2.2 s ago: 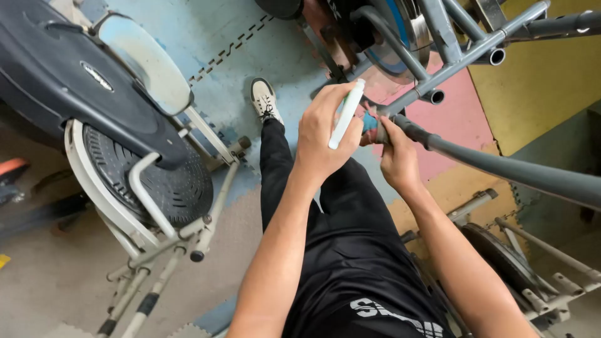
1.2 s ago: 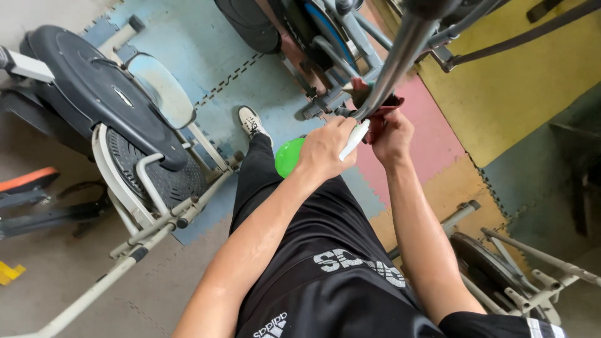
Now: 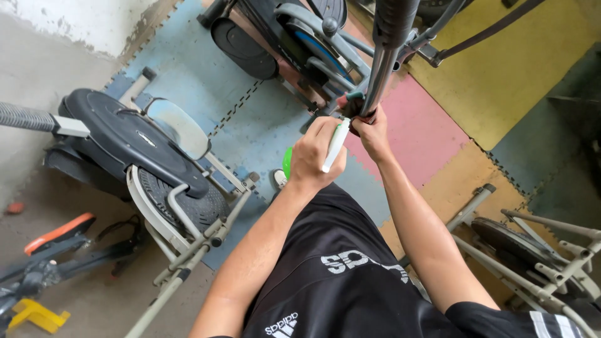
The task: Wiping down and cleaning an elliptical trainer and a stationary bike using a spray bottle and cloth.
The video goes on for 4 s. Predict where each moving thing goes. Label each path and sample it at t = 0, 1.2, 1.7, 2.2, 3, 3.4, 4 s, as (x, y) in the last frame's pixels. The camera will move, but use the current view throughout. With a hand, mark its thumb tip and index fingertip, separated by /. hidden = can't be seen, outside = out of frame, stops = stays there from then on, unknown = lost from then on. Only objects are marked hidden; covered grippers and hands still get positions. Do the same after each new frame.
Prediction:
green spray bottle with white nozzle: (317, 153) (356, 160) (360, 170) (345, 175) (346, 162) (281, 159) (188, 115)
red and gray cleaning cloth: (355, 108) (375, 93) (369, 115) (397, 53) (378, 141) (311, 124) (226, 60)
left hand: (336, 143)/(341, 126) (369, 135)/(359, 122) (367, 147)/(361, 135) (358, 156)/(352, 141) (359, 140)/(352, 132) (289, 139)/(282, 125) (185, 95)/(179, 76)
right hand: (353, 123)/(350, 97) (387, 106)/(365, 87) (371, 126)/(361, 113) (386, 89)/(416, 28) (377, 137)/(375, 129) (307, 133)/(303, 126) (227, 65)/(217, 51)

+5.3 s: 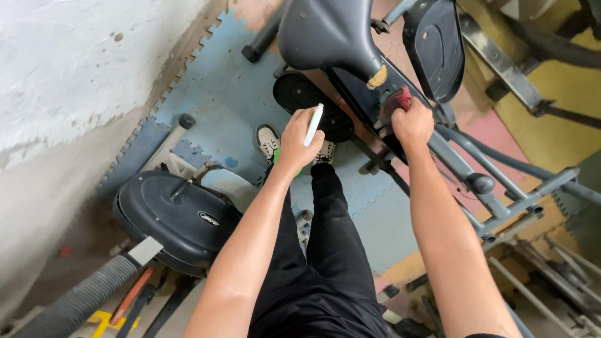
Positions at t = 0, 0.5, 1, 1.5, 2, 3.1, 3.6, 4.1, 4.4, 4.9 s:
green spray bottle with white nozzle: (300, 139) (319, 110) (335, 104) (322, 123) (288, 152) (292, 186) (298, 255) (351, 302) (379, 302) outside
red and gray cleaning cloth: (394, 106) (381, 99) (382, 100) (371, 110) (345, 123) (361, 152) (393, 240) (417, 286) (437, 300) outside
left hand: (317, 131)/(318, 108) (341, 108)/(346, 83) (354, 103)/(361, 48) (338, 121)/(342, 69) (304, 147)/(297, 101) (316, 176)/(305, 140) (336, 255)/(353, 224) (389, 308)/(414, 285) (415, 303)/(428, 286) outside
right hand: (403, 110)/(405, 106) (373, 115)/(396, 101) (388, 109)/(396, 104) (382, 116)/(388, 110) (357, 127)/(361, 121) (361, 161)/(369, 148) (388, 247)/(397, 236) (412, 294)/(421, 288) (436, 298)/(437, 291) outside

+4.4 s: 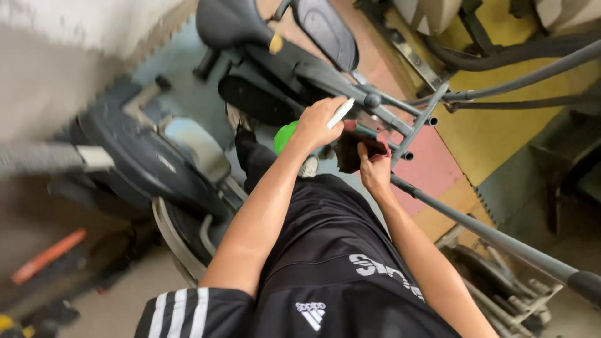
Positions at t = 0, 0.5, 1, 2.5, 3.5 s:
green spray bottle with white nozzle: (312, 126) (315, 188) (342, 243) (466, 246) (430, 177)
red and gray cleaning cloth: (361, 148) (363, 201) (384, 208) (477, 191) (447, 152)
left hand: (339, 120)/(347, 101) (330, 175)/(326, 152) (354, 229)/(346, 207) (461, 230)/(455, 226) (426, 166)/(418, 161)
right hand: (359, 144)/(361, 141) (363, 200)/(360, 194) (387, 209)/(385, 202) (477, 188)/(473, 182) (448, 152)/(448, 147)

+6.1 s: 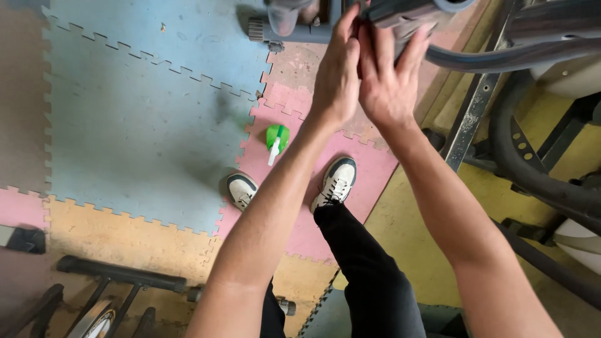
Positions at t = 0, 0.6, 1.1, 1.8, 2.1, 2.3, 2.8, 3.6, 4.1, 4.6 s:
red and gray cleaning cloth: (394, 38) hidden hidden (384, 52) (389, 61) (371, 46) hidden hidden (346, 36) hidden
left hand: (350, 40)/(353, 6) (318, 82)/(325, 48) (309, 74)/(317, 51) (366, 24)/outside (390, 35)/outside (355, 26)/(351, 18) outside/(374, 11) outside (349, 34)/(341, 18) outside
right hand: (365, 60)/(366, 35) (372, 48)/(373, 23) (375, 23)/outside (389, 64)/(375, 53) outside outside/(439, 11) (374, 59)/(378, 40) (393, 48)/(376, 45) (436, 15)/(417, 14) (417, 30)/(397, 31)

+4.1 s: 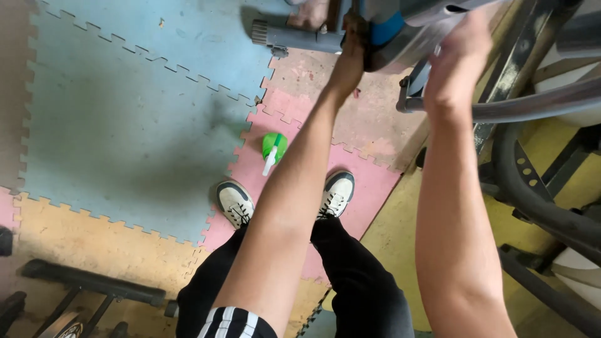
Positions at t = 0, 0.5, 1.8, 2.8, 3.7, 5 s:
red and gray cleaning cloth: (356, 42) hidden (379, 22) (357, 47) outside hidden
silver and blue elliptical flywheel: (404, 38) (412, 31) outside (423, 5) (418, 15) (427, 23)
left hand: (359, 40)/(352, 24) outside (376, 29)/(380, 2) (356, 32)/(363, 25) (363, 8)/outside outside
right hand: (461, 20)/(438, 19) (444, 31)/(418, 33) (390, 69)/(397, 51) (469, 22)/outside (451, 39)/(417, 39) (410, 46)/(440, 27)

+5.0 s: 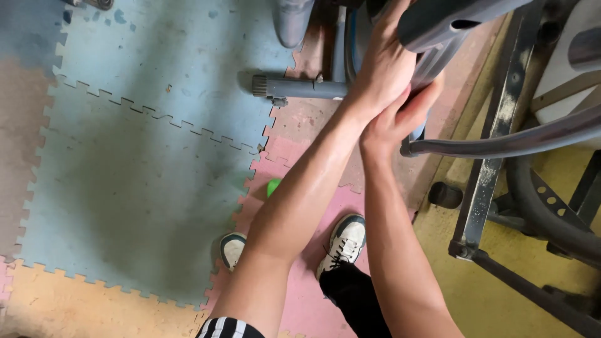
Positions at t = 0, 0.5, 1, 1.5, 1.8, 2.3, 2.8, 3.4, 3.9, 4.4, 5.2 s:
red and gray cleaning cloth: hidden (349, 50) (371, 52) (352, 71) (343, 79) (347, 98) (352, 117) (412, 60) (373, 124) (450, 147) hidden
silver and blue elliptical flywheel: (418, 61) (397, 62) (408, 61) (417, 60) (397, 63) (424, 60) (415, 61) (461, 36) stops
left hand: (428, 22)/outside (347, 63)/(347, 43) (370, 64)/(372, 39) (421, 18)/outside (337, 80)/(347, 70) (418, 27)/(427, 10) (354, 116)/(358, 116) (414, 36)/(419, 56) (377, 108)/(375, 116) (431, 152)/(435, 150) unknown
right hand: (406, 82)/(432, 62) (388, 104)/(376, 97) (447, 62)/(416, 53) (376, 115)/(371, 101) (404, 91)/(387, 96) (431, 98)/(402, 85) (425, 96)/(414, 71) (476, 36)/(487, 11) (390, 124)/(397, 95) (496, 176)/(483, 132) unknown

